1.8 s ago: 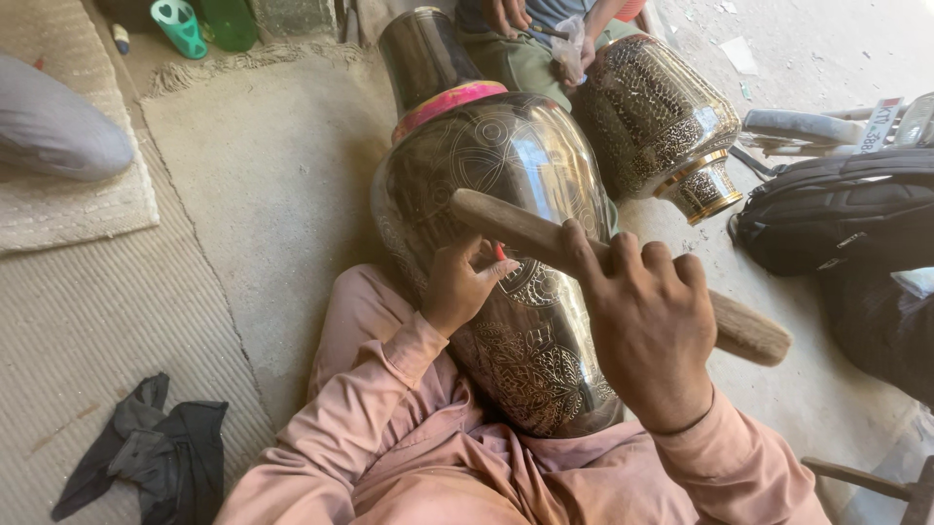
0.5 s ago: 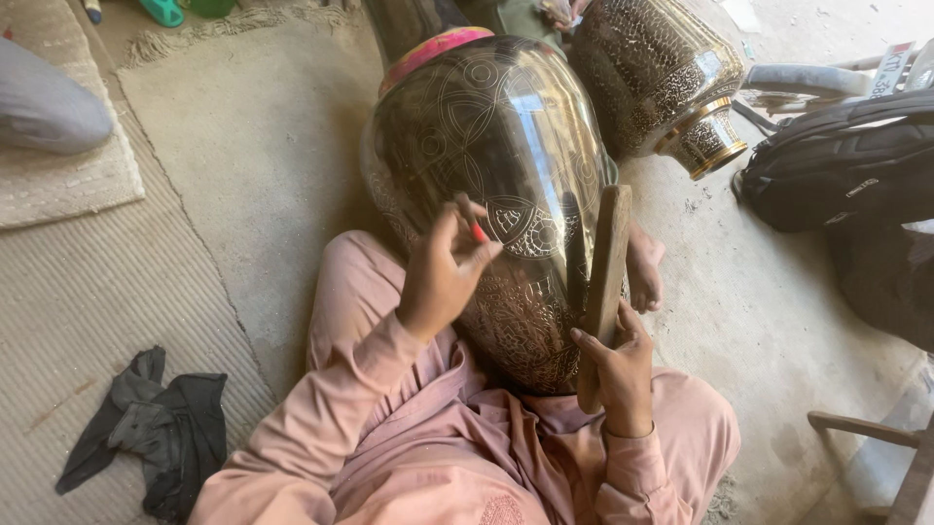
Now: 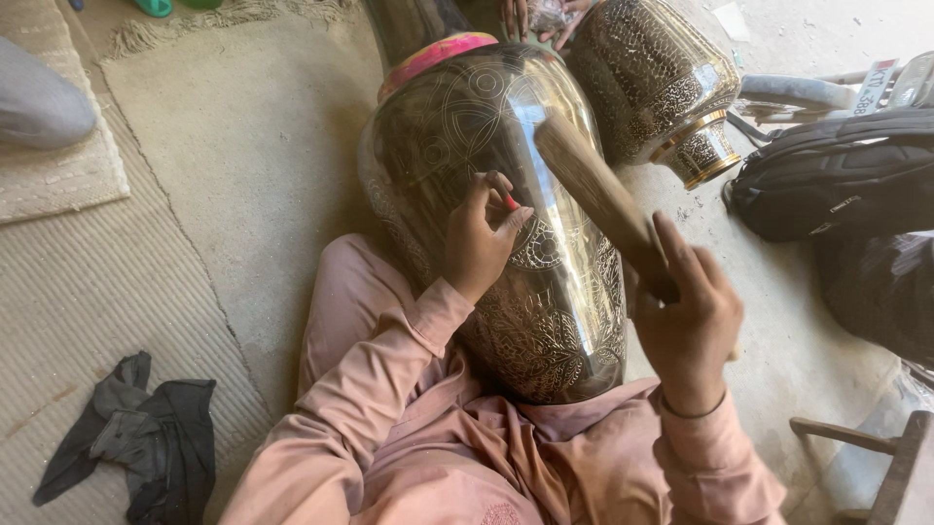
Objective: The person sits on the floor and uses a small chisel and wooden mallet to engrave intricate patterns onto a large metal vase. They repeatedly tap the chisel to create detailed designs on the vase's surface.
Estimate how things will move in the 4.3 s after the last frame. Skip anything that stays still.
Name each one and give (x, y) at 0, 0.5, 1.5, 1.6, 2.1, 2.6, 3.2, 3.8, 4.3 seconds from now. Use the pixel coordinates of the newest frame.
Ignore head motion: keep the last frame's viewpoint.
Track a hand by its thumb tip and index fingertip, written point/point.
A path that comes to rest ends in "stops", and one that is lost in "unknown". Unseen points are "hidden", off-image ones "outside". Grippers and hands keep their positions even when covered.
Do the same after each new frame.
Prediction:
wooden mallet stick: (630, 233) (652, 226) (613, 208) (648, 231) (638, 229) (646, 229) (637, 218) (659, 233) (630, 220)
left hand: (530, 208)/(509, 191) (529, 208)/(513, 183) (530, 217)/(513, 199) (530, 218)/(513, 199) (529, 216)/(513, 190) (532, 224)/(516, 201) (532, 227)/(525, 203) (534, 223)/(519, 206) (523, 229)/(512, 203)
right hand: (635, 264)/(660, 224) (616, 215)/(584, 166) (614, 205)/(578, 159) (613, 223)/(589, 178) (624, 231)/(589, 182) (628, 226)/(594, 181) (633, 222)/(603, 174) (639, 222)/(606, 173) (635, 229)/(603, 181)

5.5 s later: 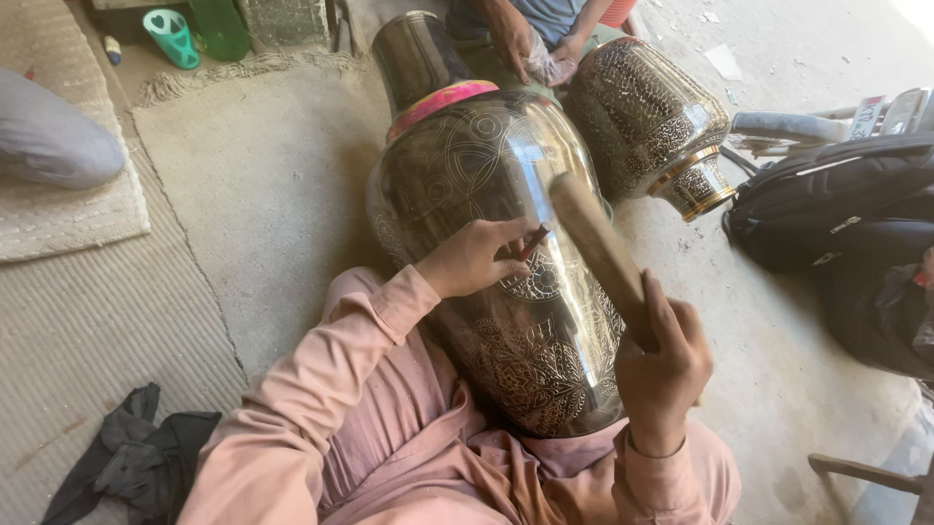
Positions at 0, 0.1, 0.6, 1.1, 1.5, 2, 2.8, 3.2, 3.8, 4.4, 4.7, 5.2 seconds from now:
wooden mallet stick: (622, 281) (624, 287) (627, 317) (619, 312) (629, 319) (631, 324) (609, 319) (622, 323) (609, 322) (665, 348) (656, 351) (637, 350)
small chisel with red grip: (530, 246) (532, 251) (553, 272) (533, 249) (541, 260) (541, 251) (545, 270) (543, 250) (546, 270) (339, 199) (320, 181) (367, 168)
left hand: (527, 273)/(538, 232) (528, 276)/(544, 238) (532, 284)/(568, 262) (524, 271)/(546, 237) (529, 279)/(562, 249) (533, 272)/(563, 242) (526, 284)/(559, 269) (525, 267)/(561, 243) (523, 276)/(554, 274) (362, 189)/(348, 180) (325, 160)/(335, 161) (380, 141)/(396, 148)
right hand: (644, 313)/(649, 272) (642, 321)/(658, 284) (636, 354)/(638, 329) (622, 348)/(644, 308) (636, 351)/(660, 316) (618, 351)/(654, 315) (623, 353)/(637, 314) (600, 352)/(647, 317) (620, 366)/(635, 326) (626, 382)/(672, 356) (626, 382)/(671, 360) (619, 377)/(664, 355)

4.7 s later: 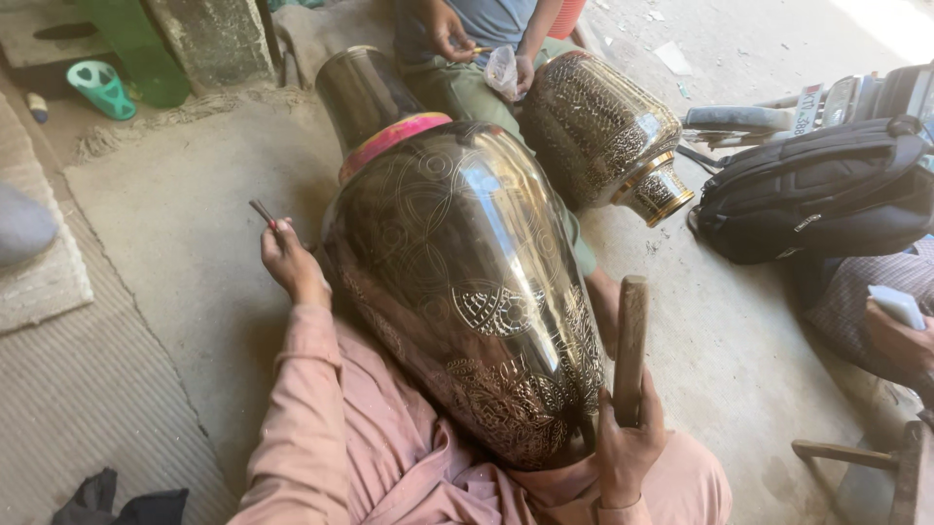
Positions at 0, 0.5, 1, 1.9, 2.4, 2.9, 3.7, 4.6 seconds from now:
wooden mallet stick: (629, 359) (611, 359) (612, 362) (612, 288) (612, 277) (601, 276) (554, 433) (592, 392)
small chisel with red grip: (271, 223) (321, 203) (329, 260) (479, 280) (483, 276) (480, 279) (469, 287) (476, 287)
left hand: (274, 201)/(286, 200) (332, 175)/(350, 180) (348, 252)/(338, 245) (495, 294)/(487, 268) (498, 292)/(488, 270) (495, 292)/(482, 271) (486, 300)/(473, 283) (492, 299)/(479, 283)
right hand: (604, 393)/(644, 367) (596, 388)/(637, 362) (584, 395)/(622, 369) (616, 293)/(587, 262) (591, 281)/(585, 244) (590, 282)/(580, 241) (536, 476)/(527, 416) (562, 432)/(556, 354)

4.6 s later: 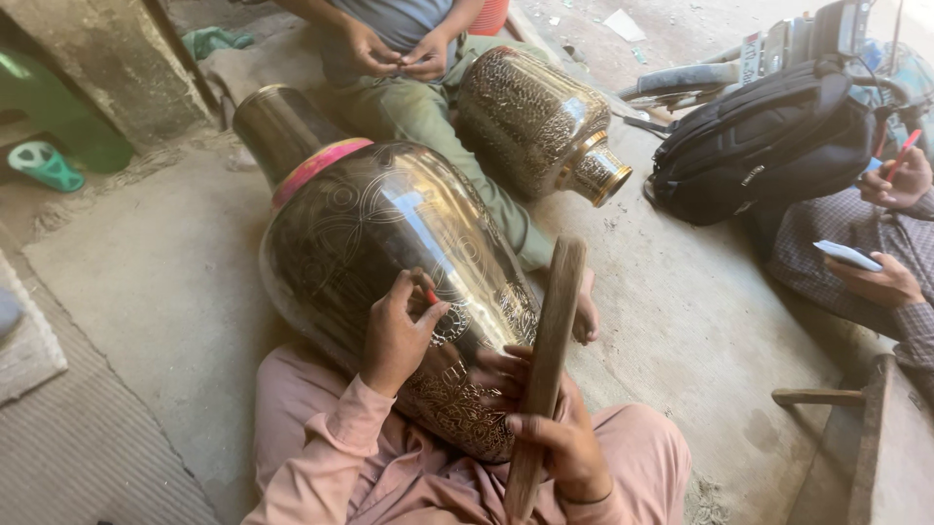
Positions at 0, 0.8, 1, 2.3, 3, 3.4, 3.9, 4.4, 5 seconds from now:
wooden mallet stick: (544, 379) (548, 287) (538, 282) (560, 299) (529, 281) (557, 300) (560, 287) (563, 292) (579, 285)
small chisel with red grip: (430, 293) (435, 289) (434, 291) (426, 293) (429, 291) (435, 291) (446, 283) (454, 285) (467, 273)
left hand: (448, 302)/(432, 288) (453, 298)/(436, 278) (454, 299)/(437, 281) (445, 298)/(426, 288) (449, 296)/(430, 276) (454, 297)/(433, 274) (461, 294)/(449, 274) (469, 304)/(457, 280) (475, 292)/(473, 262)
right hand: (517, 423)/(510, 347) (546, 287)/(505, 250) (539, 288)/(500, 253) (545, 293)/(513, 257) (526, 290)/(494, 254) (539, 296)/(500, 259) (548, 277)/(524, 245) (550, 287)/(535, 256) (569, 297)/(582, 260)

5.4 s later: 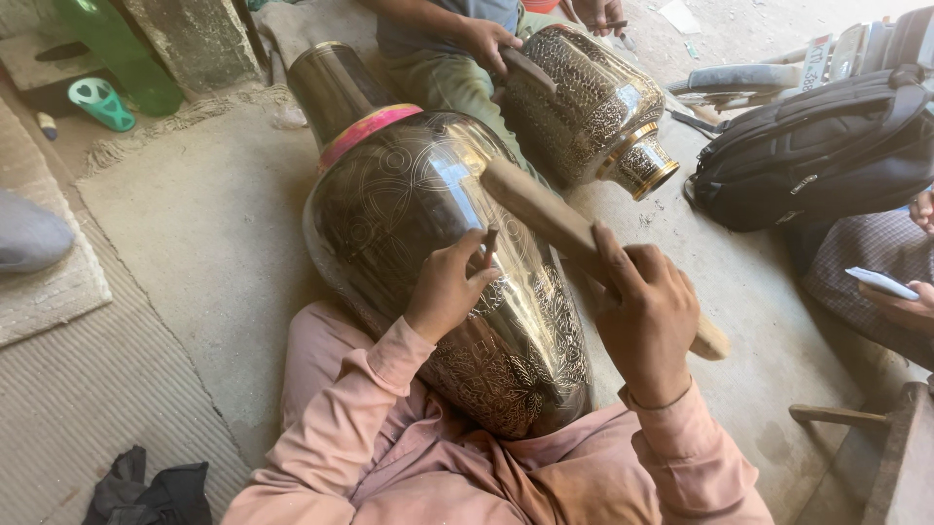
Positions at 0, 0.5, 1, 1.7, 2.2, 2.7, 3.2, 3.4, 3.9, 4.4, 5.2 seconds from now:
wooden mallet stick: (604, 260) (617, 278) (602, 258) (618, 296) (623, 278) (624, 273) (631, 264) (633, 276) (609, 303) (549, 270) (580, 270)
small chisel with red grip: (487, 254) (483, 256) (488, 252) (516, 267) (509, 253) (491, 252) (509, 255) (519, 259) (471, 264) (452, 278) (472, 265)
left hand: (501, 268)/(494, 245) (497, 268)/(485, 246) (501, 271)/(490, 250) (516, 287)/(523, 261) (516, 274)/(522, 240) (503, 270)/(493, 248) (513, 273)/(516, 242) (518, 279)/(527, 250) (490, 275)/(482, 256) (472, 278)/(451, 264) (490, 270)/(476, 259)
right hand: (605, 266)/(595, 227) (579, 269)/(574, 235) (588, 251)/(595, 220) (617, 305)/(609, 268) (603, 289)/(621, 258) (602, 265)/(591, 241) (631, 296)/(641, 239) (629, 302)/(650, 254) (619, 320)/(619, 275) (572, 271)/(549, 242) (585, 270)/(555, 227)

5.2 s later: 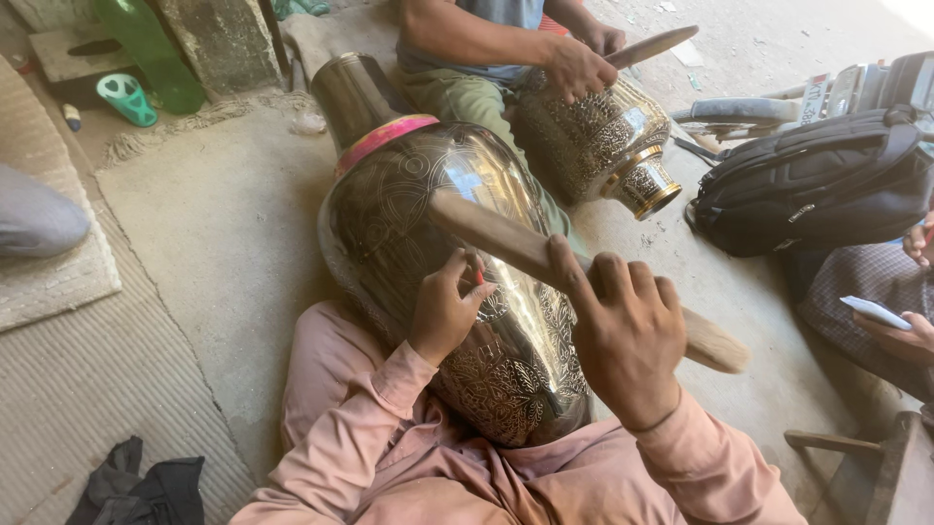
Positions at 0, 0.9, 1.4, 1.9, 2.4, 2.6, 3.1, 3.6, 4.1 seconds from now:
wooden mallet stick: (587, 281) (574, 312) (578, 330) (572, 297) (593, 298) (598, 305) (537, 309) (524, 330) (561, 323)
small chisel with red grip: (479, 274) (456, 303) (457, 299) (459, 295) (472, 282) (471, 285) (465, 299) (459, 314) hidden
left hand: (495, 280)/(482, 269) (483, 295)/(470, 276) (476, 297)/(463, 296) (476, 295)/(460, 283) (490, 289)/(476, 268) (489, 289)/(475, 265) (477, 299)/(475, 295) (480, 309)/(468, 307) (466, 294)/(457, 289)
right hand: (591, 282)/(564, 239) (554, 311)/(529, 271) (547, 321)/(526, 284) (558, 297)/(530, 261) (568, 291)/(542, 249) (570, 296)/(542, 253) (531, 315)/(504, 278) (524, 329)/(484, 307) (576, 315)/(564, 287)

